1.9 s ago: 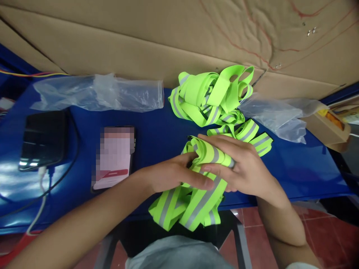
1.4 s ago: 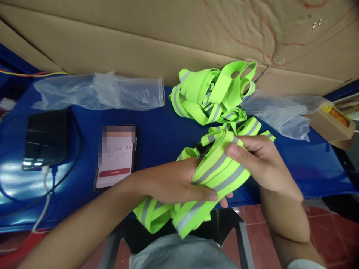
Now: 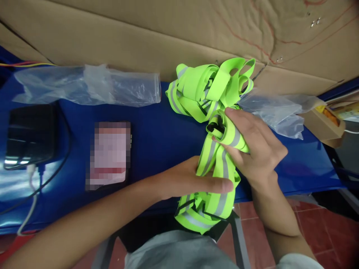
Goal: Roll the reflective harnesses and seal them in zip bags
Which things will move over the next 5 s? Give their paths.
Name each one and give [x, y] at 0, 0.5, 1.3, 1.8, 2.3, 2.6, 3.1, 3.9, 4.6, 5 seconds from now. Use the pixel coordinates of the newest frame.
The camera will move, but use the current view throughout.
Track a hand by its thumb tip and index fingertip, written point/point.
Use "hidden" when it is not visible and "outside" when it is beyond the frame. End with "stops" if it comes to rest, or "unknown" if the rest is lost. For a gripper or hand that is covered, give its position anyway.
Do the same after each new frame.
neon green reflective harness: [216, 166] [218, 170] [205, 165] [214, 154] [210, 149] [209, 146] [202, 152] [204, 148] [211, 141] [217, 141]
left hand: [237, 188]/[231, 180] [237, 200]/[231, 188] [220, 175]/[217, 176] [220, 182]/[212, 176] [224, 177]/[213, 172] [220, 171]/[217, 164] [221, 170]/[217, 170] [222, 163]/[214, 152] [222, 169]/[212, 164] [226, 171]/[222, 164]
right hand: [217, 145]/[223, 113] [221, 132]/[222, 126] [213, 146]/[200, 137] [211, 150]/[212, 124] [213, 126]/[216, 126] [214, 123]/[213, 124] [208, 143]/[202, 125] [198, 149]/[199, 120] [216, 123]/[203, 120] [228, 117]/[209, 113]

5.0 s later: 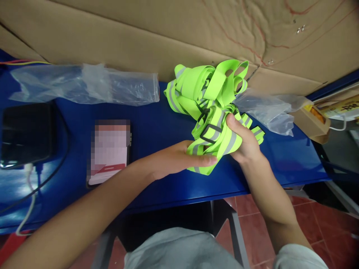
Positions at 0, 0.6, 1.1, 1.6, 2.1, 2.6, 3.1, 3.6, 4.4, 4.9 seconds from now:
neon green reflective harness: [214, 136] [210, 144] [202, 139] [198, 134] [210, 122] [225, 118] [216, 119] [206, 132] [202, 143] [204, 148]
clear zip bag: [126, 86] [126, 86] [126, 86] [126, 86] [142, 84] [151, 102] [163, 110] [179, 142] [145, 154] [149, 154]
left hand: [224, 163]/[219, 158] [220, 169]/[204, 100] [218, 158]/[209, 125] [201, 145]/[192, 127] [165, 110]/[157, 69] [162, 113]/[159, 72] [175, 127]/[175, 90] [198, 157]/[189, 113] [198, 159]/[198, 122] [203, 163]/[209, 124]
right hand: [224, 114]/[206, 111] [204, 125]/[201, 127] [239, 118]/[195, 116] [195, 135]/[197, 130] [209, 120]/[211, 115] [232, 107]/[220, 109] [220, 114]/[216, 110] [201, 131]/[206, 119] [197, 142]/[200, 130] [199, 149]/[196, 138]

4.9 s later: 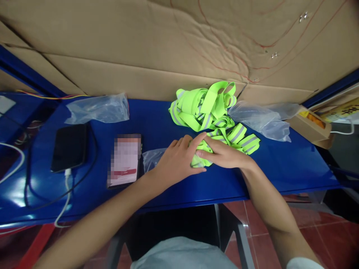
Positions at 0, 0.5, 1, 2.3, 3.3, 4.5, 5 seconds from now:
neon green reflective harness: [201, 154] [194, 140] [189, 141] [188, 185] [182, 168] [184, 170] [186, 173]
clear zip bag: [155, 159] [151, 151] [150, 146] [185, 179] [181, 161] [182, 163] [185, 166]
left hand: [202, 168]/[204, 133] [198, 151]/[197, 122] [194, 155]/[205, 124] [196, 154]/[197, 148] [174, 129]/[185, 129] [175, 132]/[186, 134] [178, 136]/[191, 137]
right hand: [196, 154]/[194, 145] [198, 146]/[198, 134] [189, 146]/[193, 135] [197, 152]/[195, 155] [205, 139]/[204, 135] [204, 141]/[208, 144] [203, 145]/[206, 147]

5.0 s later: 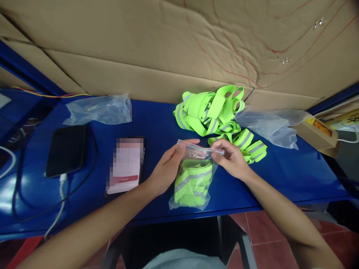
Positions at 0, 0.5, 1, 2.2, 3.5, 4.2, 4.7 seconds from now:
neon green reflective harness: [193, 182] [196, 188] [196, 194] [195, 195] [150, 106] [145, 112] [145, 112]
clear zip bag: [194, 176] [195, 181] [195, 186] [195, 191] [150, 103] [145, 109] [145, 109]
neon green reflective harness: [225, 104] [225, 104] [225, 104] [225, 104] [225, 104] [218, 109] [193, 137]
left hand: [186, 142]/[198, 143] [192, 146]/[202, 147] [198, 151]/[205, 147] [201, 160]/[198, 162] [159, 108]/[148, 86] [199, 161]/[203, 154] [187, 131]/[197, 130]
right hand: [211, 152]/[213, 154] [209, 158]/[211, 158] [209, 163]/[212, 163] [203, 163]/[204, 164] [218, 141]/[214, 141] [216, 122]/[222, 107] [200, 167]/[186, 163]

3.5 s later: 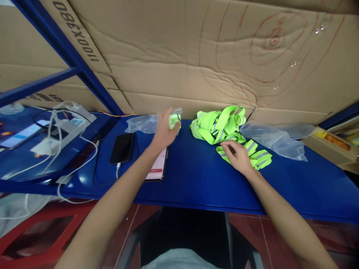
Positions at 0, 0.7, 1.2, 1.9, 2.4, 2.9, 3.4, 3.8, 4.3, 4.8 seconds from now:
neon green reflective harness: [229, 121] [224, 123] [202, 141] [196, 164] [188, 178] [187, 170] [195, 164] [199, 169] [198, 173] [199, 177]
left hand: [181, 122]/[175, 109] [207, 162]/[211, 158] [198, 136]/[206, 137] [190, 136]/[190, 131] [204, 148]/[202, 143] [197, 148]/[195, 140] [199, 146]/[192, 130] [204, 152]/[209, 140] [200, 153]/[203, 141] [198, 152]/[200, 148]
right hand: [223, 146]/[220, 147] [223, 133]/[228, 122] [207, 165]/[197, 160] [204, 156]/[203, 142] [204, 163]/[200, 156] [209, 149]/[210, 138] [230, 140]/[230, 130] [219, 152]/[206, 149] [218, 153]/[210, 144] [201, 164]/[200, 142]

